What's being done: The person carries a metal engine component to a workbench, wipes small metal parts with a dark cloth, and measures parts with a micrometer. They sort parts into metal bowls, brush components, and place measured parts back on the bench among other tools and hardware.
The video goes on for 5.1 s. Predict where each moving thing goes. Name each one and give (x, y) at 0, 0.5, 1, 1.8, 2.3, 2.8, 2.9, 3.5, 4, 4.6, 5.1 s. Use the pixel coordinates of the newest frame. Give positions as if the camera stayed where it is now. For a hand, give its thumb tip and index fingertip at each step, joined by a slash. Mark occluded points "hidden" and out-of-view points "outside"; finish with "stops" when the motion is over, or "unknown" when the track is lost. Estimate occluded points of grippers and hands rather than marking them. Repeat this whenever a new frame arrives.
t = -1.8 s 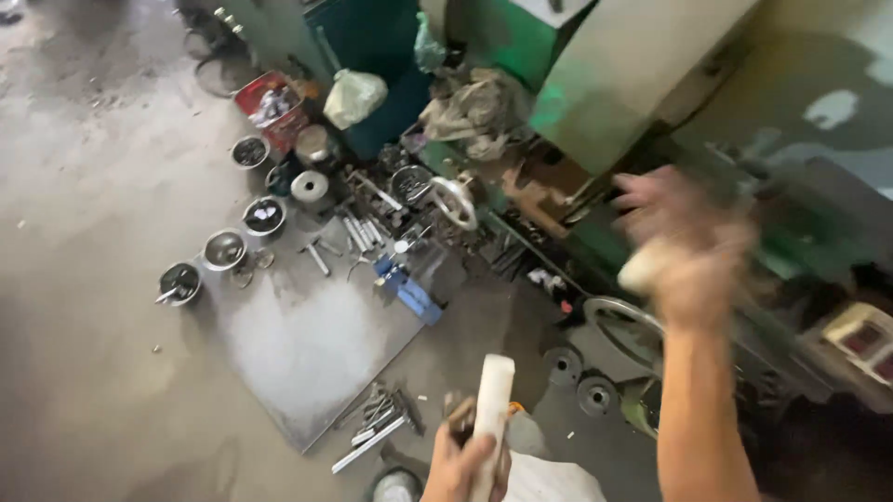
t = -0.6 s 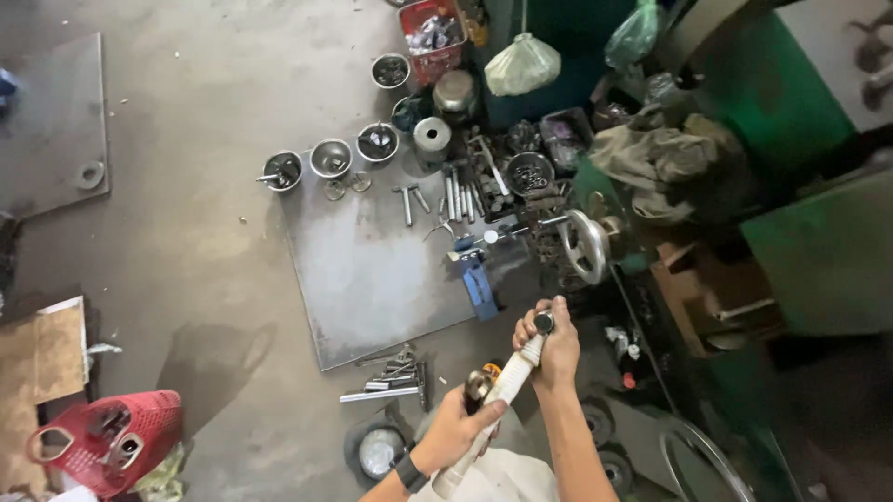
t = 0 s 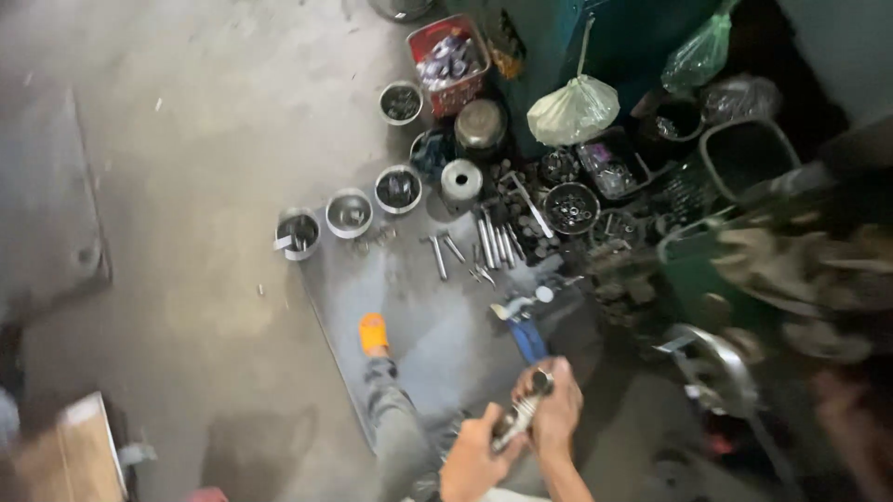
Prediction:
white plastic rod: (518, 417) (410, 277) stops
dark steel connecting rod: (500, 430) (397, 271) (413, 281) (470, 236) (469, 234) (469, 234) (468, 234) (450, 225) (413, 249) (416, 256) (421, 258)
needle roller bearing cage: hidden hidden hidden hidden hidden hidden hidden hidden (424, 237) (428, 250) (433, 255)
short steel crank pin: hidden hidden hidden hidden hidden (539, 237) (528, 246) (504, 239) (459, 247) (456, 257) (441, 259)
short steel crank pin: (541, 379) (499, 274) (551, 236) (558, 241) hidden hidden hidden hidden hidden hidden hidden
left hand: (523, 439)/(506, 426) (395, 280)/(396, 271) (407, 284)/(416, 275) (470, 222)/(483, 230) (470, 222)/(482, 229) (470, 222)/(482, 231) (469, 221)/(482, 229) (458, 227)/(464, 222) (420, 238)/(426, 235) (425, 254)/(430, 247) (431, 260)/(435, 252)
right hand: (565, 360)/(542, 374) (501, 271)/(495, 290) (550, 232)/(557, 236) (555, 241)/(559, 242) (525, 238)/(535, 234) (538, 234)/(542, 235) (531, 242)/(537, 244) (498, 239)/(502, 237) (459, 248)/(457, 243) (458, 255)/(452, 253) (440, 264)/(442, 253)

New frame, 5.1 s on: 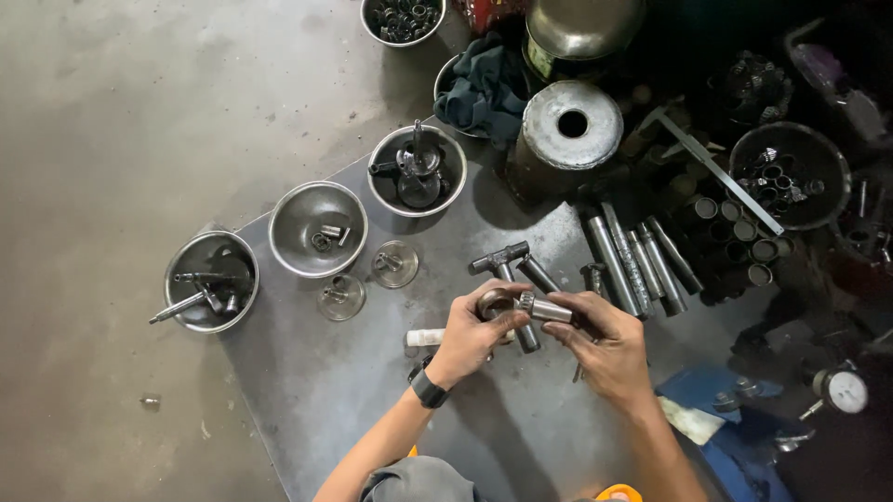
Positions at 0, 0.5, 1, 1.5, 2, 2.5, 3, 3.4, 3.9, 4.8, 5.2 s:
dark steel connecting rod: (493, 311) (507, 306) (513, 309) (519, 313) (560, 314) (564, 321) (566, 323) (486, 308) (465, 316) (525, 282) (529, 287)
short steel crank pin: (551, 311) (543, 306) (536, 312) (533, 306) (567, 307) (569, 316) (567, 319) (500, 292) (442, 308) (502, 311) (513, 309)
steel punch bar: (539, 276) (539, 276) (539, 276) (539, 276) (539, 276) (539, 276) (539, 276) (539, 276) (541, 278) (517, 305) (526, 315)
left hand: (525, 316)/(530, 292) (499, 294)/(515, 263) (512, 304)/(521, 270) (510, 302)/(517, 275) (552, 331)/(552, 301) (555, 338)/(552, 309) (555, 341)/(552, 316) (520, 313)/(506, 283) (442, 310)/(445, 303) (499, 312)/(506, 297) (506, 316)/(512, 305)
right hand: (549, 326)/(552, 295) (535, 320)/(540, 293) (531, 323)/(537, 299) (530, 317)/(532, 297) (610, 283)/(570, 291) (610, 305)/(570, 305) (607, 300)/(575, 309) (613, 272)/(596, 273) (549, 295)/(560, 285) (526, 330)/(522, 301) (542, 340)/(537, 313)

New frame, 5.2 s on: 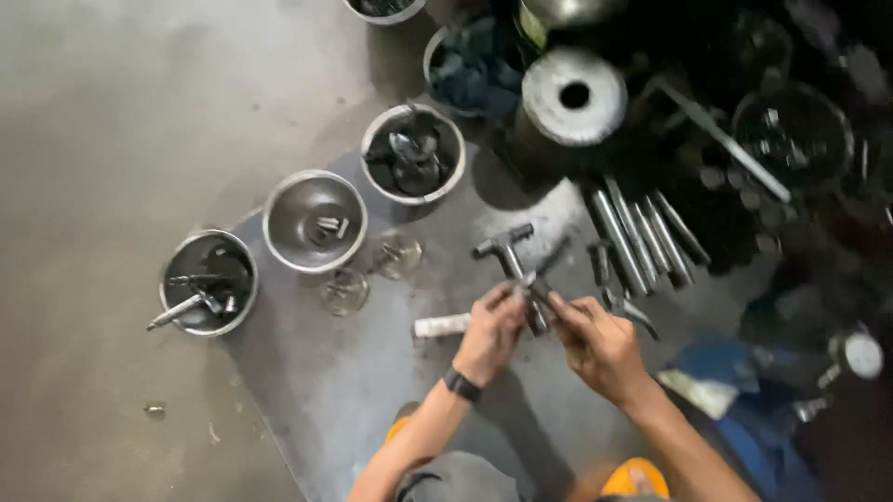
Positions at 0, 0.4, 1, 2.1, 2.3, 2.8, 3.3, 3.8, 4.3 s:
dark steel connecting rod: (541, 271) (547, 284) (557, 275) (539, 270) (536, 272) (501, 285) (487, 279) (468, 284) (492, 303)
needle roller bearing cage: hidden hidden hidden hidden hidden hidden (510, 293) (573, 302) (559, 297)
short steel crank pin: (526, 293) (538, 290) (541, 290) (515, 294) (513, 298) (512, 286) (516, 299) (589, 306) (575, 304)
steel punch bar: (544, 298) (563, 311) (563, 311) (542, 291) (546, 301) (578, 277) (546, 281) stops
left hand: (519, 301)/(524, 290) (536, 299)/(540, 285) (544, 301)/(547, 284) (510, 307)/(516, 292) (509, 307)/(514, 292) (510, 301)/(509, 277) (523, 316)/(506, 288) (462, 268)/(478, 266) (499, 282)/(510, 271)
right hand: (561, 323)/(556, 296) (564, 321)/(567, 296) (566, 315)/(569, 290) (542, 308)/(543, 279) (542, 313)/(542, 287) (563, 288)/(575, 268) (523, 317)/(532, 278) (592, 318)/(581, 287) (568, 319)/(574, 291)

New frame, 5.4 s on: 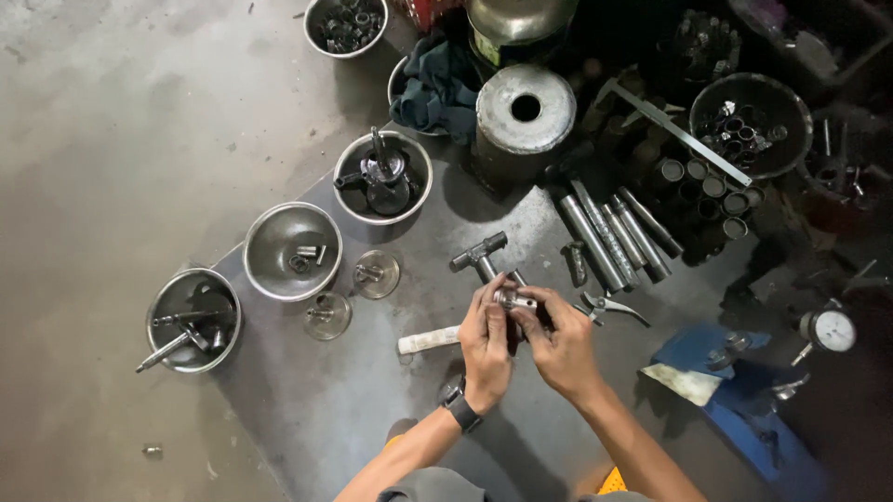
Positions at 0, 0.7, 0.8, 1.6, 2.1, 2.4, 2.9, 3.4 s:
dark steel connecting rod: (502, 310) (505, 324) (486, 311) (462, 315) (445, 319) (442, 318) (448, 311) (442, 345)
needle roller bearing cage: (504, 297) (513, 301) (525, 288) hidden hidden hidden hidden hidden
short steel crank pin: (520, 301) (528, 300) (540, 289) (687, 199) (691, 189) hidden hidden hidden
left hand: (496, 305)/(503, 278) (497, 301)/(501, 335) (489, 290)/(493, 319) (455, 295)/(469, 316) (437, 300)/(452, 318) (434, 299)/(448, 318) (438, 291)/(453, 309) (445, 348)/(439, 332)
right hand: (518, 312)/(521, 294) (519, 308)/(512, 290) (536, 293)/(531, 275) (682, 202)/(695, 193) (688, 183)/(700, 191) (688, 190)/(701, 200) (677, 208)/(703, 207) (642, 203)/(640, 218)

